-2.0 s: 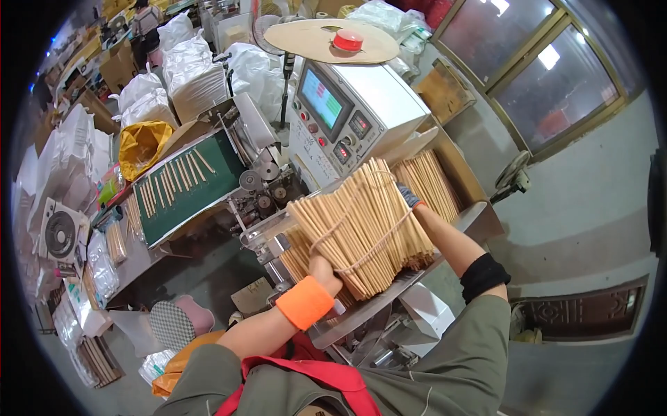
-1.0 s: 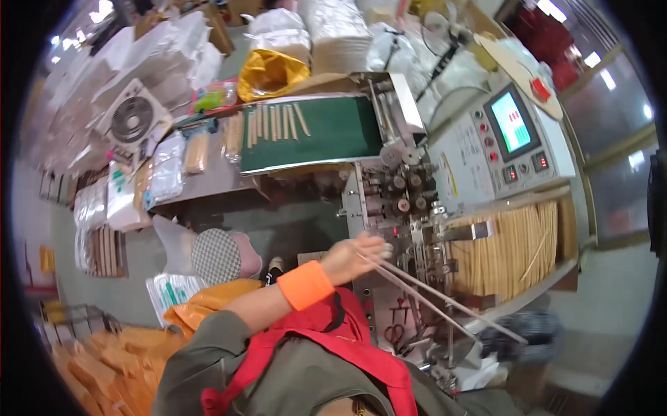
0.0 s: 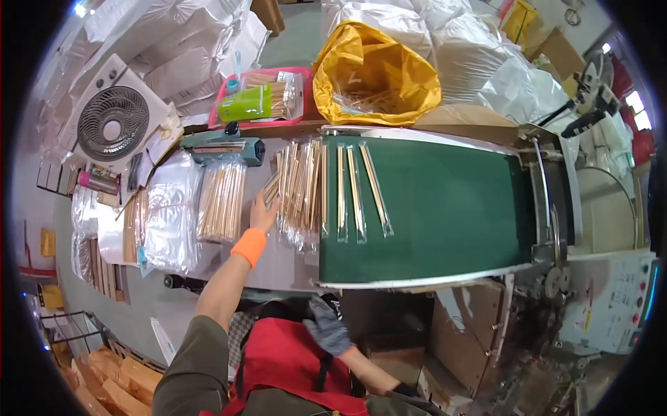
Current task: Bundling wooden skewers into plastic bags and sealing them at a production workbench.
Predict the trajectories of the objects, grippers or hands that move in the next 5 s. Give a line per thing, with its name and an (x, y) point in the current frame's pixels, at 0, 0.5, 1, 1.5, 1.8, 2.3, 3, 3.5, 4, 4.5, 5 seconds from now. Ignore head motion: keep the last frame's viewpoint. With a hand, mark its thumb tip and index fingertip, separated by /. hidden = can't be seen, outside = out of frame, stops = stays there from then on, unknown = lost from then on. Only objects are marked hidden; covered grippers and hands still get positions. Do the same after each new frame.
bunch of wrapped wooden sticks: (299, 192) (285, 190) (256, 215) (234, 232) (206, 315) (210, 321) (205, 319) (201, 331) (212, 328) (222, 317) (214, 319)
small clear plastic bag: hidden hidden hidden hidden hidden hidden (166, 240) (210, 239) (208, 268) (238, 276) (236, 290)
left hand: (280, 201)/(263, 189) (298, 210)/(278, 181) (242, 211)/(235, 195) (245, 227)/(232, 199) (222, 312)/(208, 280) (231, 313)/(231, 288) (168, 259)/(165, 254) (229, 266)/(228, 262) (213, 301)/(212, 302) (225, 297)/(221, 293) (217, 301)/(216, 298)
right hand: (306, 322)/(314, 302) (294, 246)/(307, 236) (283, 210)/(300, 198) (243, 215)/(251, 207) (237, 303)/(246, 286) (231, 298)/(231, 270) (222, 286)/(220, 276) (222, 300)/(218, 289) (218, 285)/(224, 269) (260, 305)/(256, 295) (253, 320)/(251, 313)

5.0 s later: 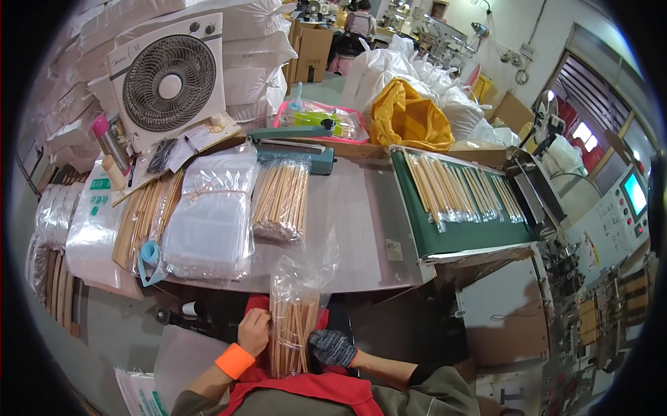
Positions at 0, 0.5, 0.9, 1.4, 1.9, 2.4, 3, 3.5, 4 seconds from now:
bunch of wrapped wooden sticks: (293, 331) (314, 255) (311, 258) (308, 242) (282, 196) (279, 177) (276, 183) (270, 202) (187, 379)
small clear plastic bag: (297, 307) (314, 259) (317, 240) (308, 235) (286, 185) (280, 176) (276, 180) (270, 199) (184, 374)
teal heat sealer with lever: (292, 148) (292, 148) (292, 148) (292, 148) (284, 133) (282, 146) (291, 148) stops
large translucent plastic sack: (188, 359) (188, 359) (188, 359) (188, 359) hidden hidden (188, 370) (203, 403) (222, 414)
left hand: (268, 325)/(268, 319) (271, 238)/(280, 233) (267, 212)/(264, 204) (304, 244)/(288, 220) (279, 183)/(284, 187) (259, 198)/(245, 182) (218, 407)/(184, 387) (210, 349)/(203, 343) outside
right hand: (315, 348)/(312, 340) (350, 235)/(351, 236) (396, 223)/(392, 218) (321, 217)/(320, 210) (306, 113)/(311, 105) (318, 144)/(320, 137) (296, 166)/(291, 174) (284, 185)/(284, 177) (195, 352)/(179, 336)

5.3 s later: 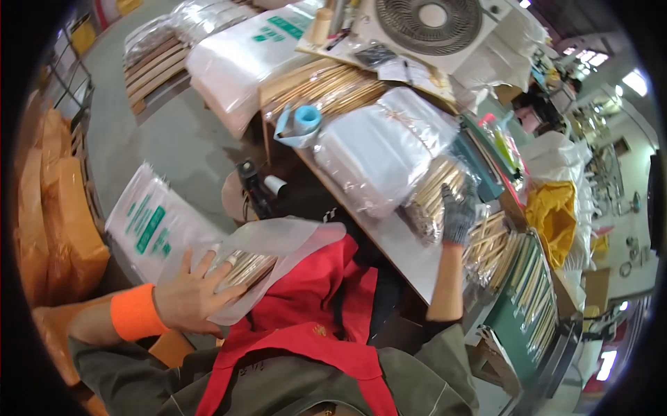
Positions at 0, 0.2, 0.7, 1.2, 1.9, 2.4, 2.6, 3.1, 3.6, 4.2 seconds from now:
clear packet of wooden sticks: (436, 196) (449, 203) (279, 213) (251, 275) hidden hidden hidden hidden hidden hidden
large translucent plastic sack: (255, 265) (288, 267) (227, 316) (288, 274) (364, 254) stops
bunch of wrapped wooden sticks: (490, 248) (490, 248) (490, 248) (490, 248) (505, 244) (483, 229) (468, 233) (450, 242) (458, 222) (464, 222)
left hand: (217, 334)/(240, 288) (235, 329)/(258, 270) (207, 329)/(215, 303) (213, 334)/(209, 328) (498, 248)/(495, 227) (451, 258)/(453, 226) (444, 231)/(440, 199) (442, 243)/(443, 215) (429, 240)/(442, 198) (419, 246)/(442, 227)
right hand: (446, 187)/(467, 176) (462, 200)/(461, 197) (293, 255)/(295, 229) (289, 241)/(290, 234) (491, 271)/(498, 274) (449, 273)/(463, 265) (490, 257)/(498, 259) (439, 258)/(452, 251) (455, 246)/(464, 241) (451, 252)/(465, 243)

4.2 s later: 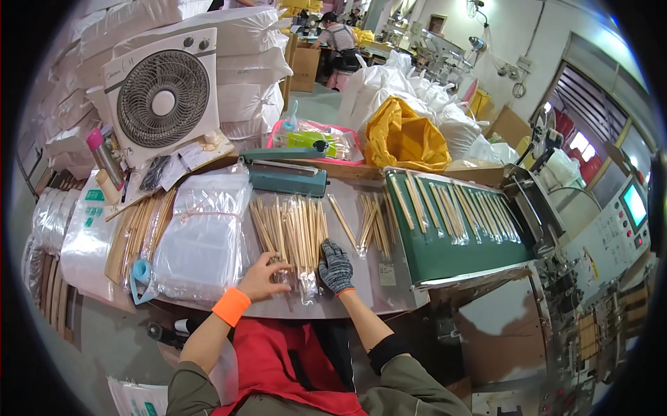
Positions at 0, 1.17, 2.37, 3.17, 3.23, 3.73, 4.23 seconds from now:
bunch of wrapped wooden sticks: (292, 239) (294, 242) (331, 238) (315, 240) (308, 253) (282, 352) (292, 361)
left hand: (284, 288)/(285, 258) (275, 255)/(261, 237) (304, 243)/(290, 224) (314, 225)/(304, 223) (311, 237)/(295, 228) (289, 348)/(264, 315) (310, 340)/(290, 312)
right hand: (321, 261)/(324, 243) (357, 231)/(354, 221) (367, 201)/(372, 200) (320, 226)/(322, 223) (314, 237)/(314, 233) (306, 341)/(309, 324) (290, 334)/(281, 304)

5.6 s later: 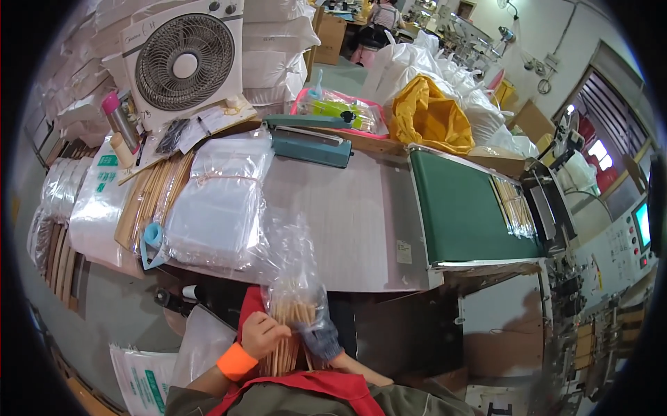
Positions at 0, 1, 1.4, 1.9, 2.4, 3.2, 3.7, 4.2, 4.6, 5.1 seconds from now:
large translucent plastic sack: (203, 345) (203, 345) (203, 345) (203, 345) (203, 345) (203, 345) (201, 359) (203, 404) (204, 390) (197, 366)
bunch of wrapped wooden sticks: (289, 333) (297, 289) (300, 225) (308, 255) (304, 236) (297, 190) (288, 200) (205, 284) (197, 356) (211, 371)
small clear plastic bag: (292, 276) (297, 286) (305, 217) (311, 238) (306, 214) (298, 186) (289, 196) (203, 289) (195, 348) (210, 371)
left hand: (282, 330)/(281, 326) (252, 280)/(258, 278) (257, 203)/(249, 196) (297, 210)/(290, 202) (300, 205)/(300, 195) (240, 325)/(242, 318) (221, 405)/(210, 378) (237, 382)/(229, 346) outside (184, 362)/(174, 338)
right hand: (294, 322)/(308, 298) (329, 289)/(331, 290) (365, 223)/(361, 219) (325, 238)/(331, 197) (327, 137)/(326, 131) (341, 132)/(342, 125) (290, 190)/(294, 184) (242, 287)/(222, 277) (188, 341)/(179, 330) (235, 392)/(211, 383)

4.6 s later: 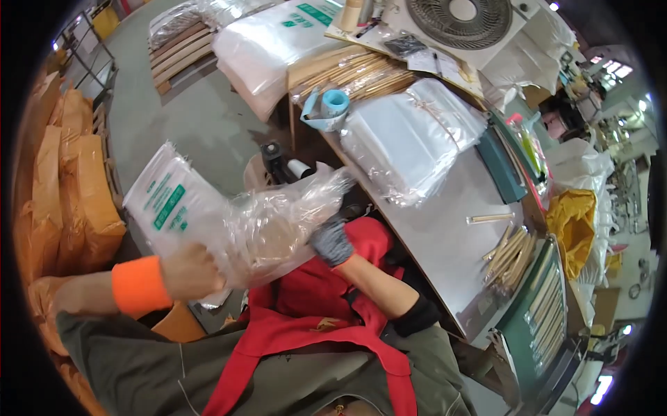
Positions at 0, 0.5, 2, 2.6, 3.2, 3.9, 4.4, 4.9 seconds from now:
large translucent plastic sack: (245, 260) (260, 235) hidden (278, 210) (278, 210) (278, 210) (278, 210) hidden
bunch of wrapped wooden sticks: (276, 231) (263, 248) hidden hidden hidden hidden hidden hidden
small clear plastic bag: (283, 224) (263, 248) hidden hidden hidden hidden hidden hidden
bunch of wrapped wooden sticks: (509, 258) (509, 258) (509, 258) (511, 233) (463, 218) (459, 223) (466, 227) (459, 225)
left hand: (211, 287)/(211, 279) (262, 226)/(280, 200) (474, 236)/(481, 214) (485, 256)/(491, 232) (443, 206)/(446, 185) (452, 216)/(456, 193) (452, 206)/(458, 198) (441, 196)/(446, 185)
right hand: (290, 215)/(289, 197) (268, 284)/(254, 258) (474, 301)/(489, 312) (468, 269)/(484, 264) (477, 224)/(481, 228) (471, 256)/(477, 252) (467, 262)/(468, 262) (459, 254)/(463, 249)

